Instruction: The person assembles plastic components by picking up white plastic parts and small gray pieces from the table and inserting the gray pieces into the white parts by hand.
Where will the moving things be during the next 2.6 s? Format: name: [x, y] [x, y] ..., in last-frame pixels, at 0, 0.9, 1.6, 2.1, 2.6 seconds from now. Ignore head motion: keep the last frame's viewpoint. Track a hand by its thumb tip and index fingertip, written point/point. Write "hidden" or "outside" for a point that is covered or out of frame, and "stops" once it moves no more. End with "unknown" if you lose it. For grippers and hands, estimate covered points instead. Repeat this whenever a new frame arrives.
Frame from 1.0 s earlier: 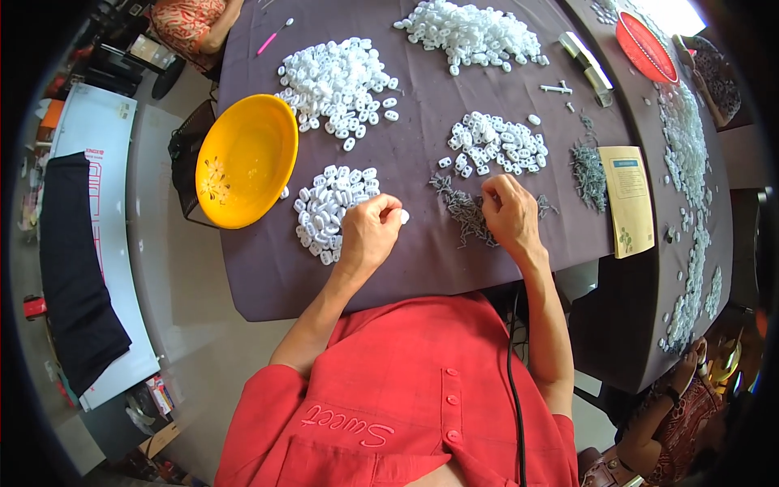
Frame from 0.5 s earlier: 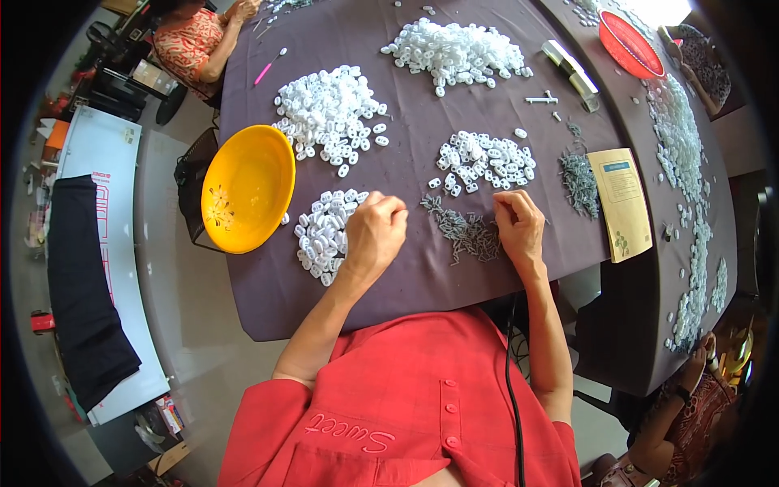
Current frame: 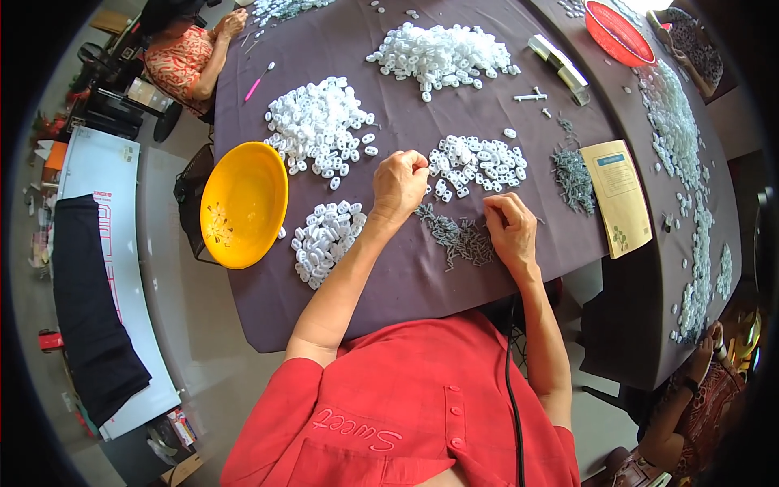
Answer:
white oval plastic part: [426, 189] [429, 190] [438, 214] stops
left hand: [422, 168]/[420, 164] [425, 190]/[423, 186] [433, 211]/[438, 204] stops
right hand: [490, 207]/[490, 204] [484, 205]/[481, 201] [449, 217]/[446, 208] [447, 221]/[445, 213] [450, 224]/[447, 215]

